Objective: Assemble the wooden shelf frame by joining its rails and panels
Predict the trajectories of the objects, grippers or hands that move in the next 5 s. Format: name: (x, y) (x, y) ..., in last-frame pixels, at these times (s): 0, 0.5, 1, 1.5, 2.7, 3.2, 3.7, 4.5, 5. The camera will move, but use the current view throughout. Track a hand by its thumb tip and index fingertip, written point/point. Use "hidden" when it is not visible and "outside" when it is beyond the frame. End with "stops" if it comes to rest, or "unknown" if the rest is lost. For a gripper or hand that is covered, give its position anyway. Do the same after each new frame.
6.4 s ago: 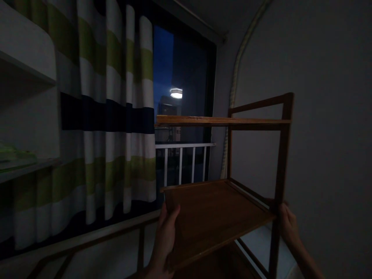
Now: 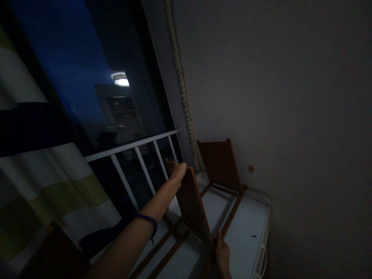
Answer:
wooden shelf frame with two attached panels: (201, 240) (200, 247) (202, 265) stops
loose wooden shelf panel: hidden (190, 203) (193, 209) (193, 211) (191, 214) (193, 210) (192, 208) (183, 219) (189, 213)
small dark screw: (253, 236) (253, 236) (253, 236) (242, 233) (205, 203) hidden hidden hidden hidden
right hand: (218, 231)/(211, 247) (217, 234)/(216, 251) (220, 239)/(218, 251) (244, 239)/(238, 234) (212, 219)/(209, 207) (204, 223)/(206, 216) (200, 233)/(205, 226) (191, 253)/(194, 252) (194, 247)/(199, 251)

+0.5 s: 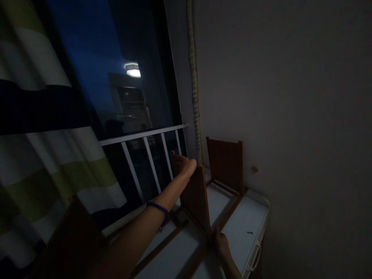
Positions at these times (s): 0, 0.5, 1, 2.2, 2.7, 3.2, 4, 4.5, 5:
wooden shelf frame with two attached panels: (199, 234) (198, 251) stops
loose wooden shelf panel: (193, 194) (195, 200) (195, 201) (193, 203) (195, 201) (194, 199) (184, 208) (191, 203) (211, 194)
small dark screw: (250, 232) (250, 232) (239, 229) (208, 194) hidden hidden hidden hidden hidden
left hand: (195, 156)/(186, 154) (197, 163)/(179, 157) (194, 163)/(179, 158) (189, 164)/(175, 162) unknown
right hand: (215, 226)/(212, 241) (217, 231)/(214, 241) (240, 234)/(234, 229) (214, 209)/(211, 198) (205, 213)/(207, 208) (200, 221)/(205, 217) (190, 238)/(193, 239) (194, 233)/(197, 238) (218, 227)/(220, 230)

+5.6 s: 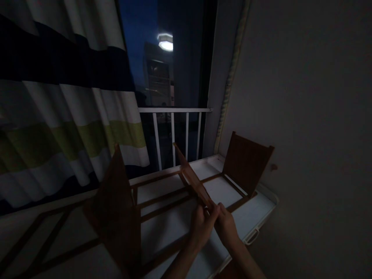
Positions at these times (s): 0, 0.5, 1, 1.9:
loose wooden shelf panel: (195, 182) (185, 189) (187, 196) (190, 194)
left hand: (216, 206)/(213, 202) (191, 198)/(192, 196) (200, 210)/(198, 211) (206, 226)/(206, 225)
right hand: (213, 212)/(208, 203) (232, 228)/(229, 224) unknown

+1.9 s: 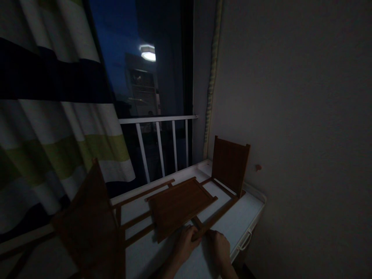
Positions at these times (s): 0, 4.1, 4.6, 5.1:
loose wooden shelf panel: (180, 205) (185, 207) (182, 222) (179, 209)
right hand: (211, 236)/(206, 239) (181, 231)/(175, 224) (196, 212)/(194, 211) (209, 201)/(208, 206)

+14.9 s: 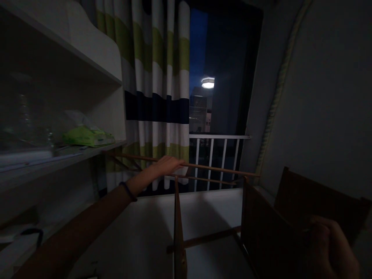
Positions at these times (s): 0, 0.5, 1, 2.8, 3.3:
loose wooden shelf panel: (273, 236) (277, 245) (285, 249) (226, 214) (226, 214)
ladder-shaped wooden side frame: (177, 170) (225, 142) (271, 109) (230, 92) (248, 107)
left hand: (182, 167)/(182, 166) (228, 138)/(230, 135) (308, 113)/(299, 90) (246, 111)/(244, 96) (266, 127)/(266, 108)
right hand: (316, 228)/(305, 226) (318, 223)/(307, 224) (327, 233)/(312, 234) unknown

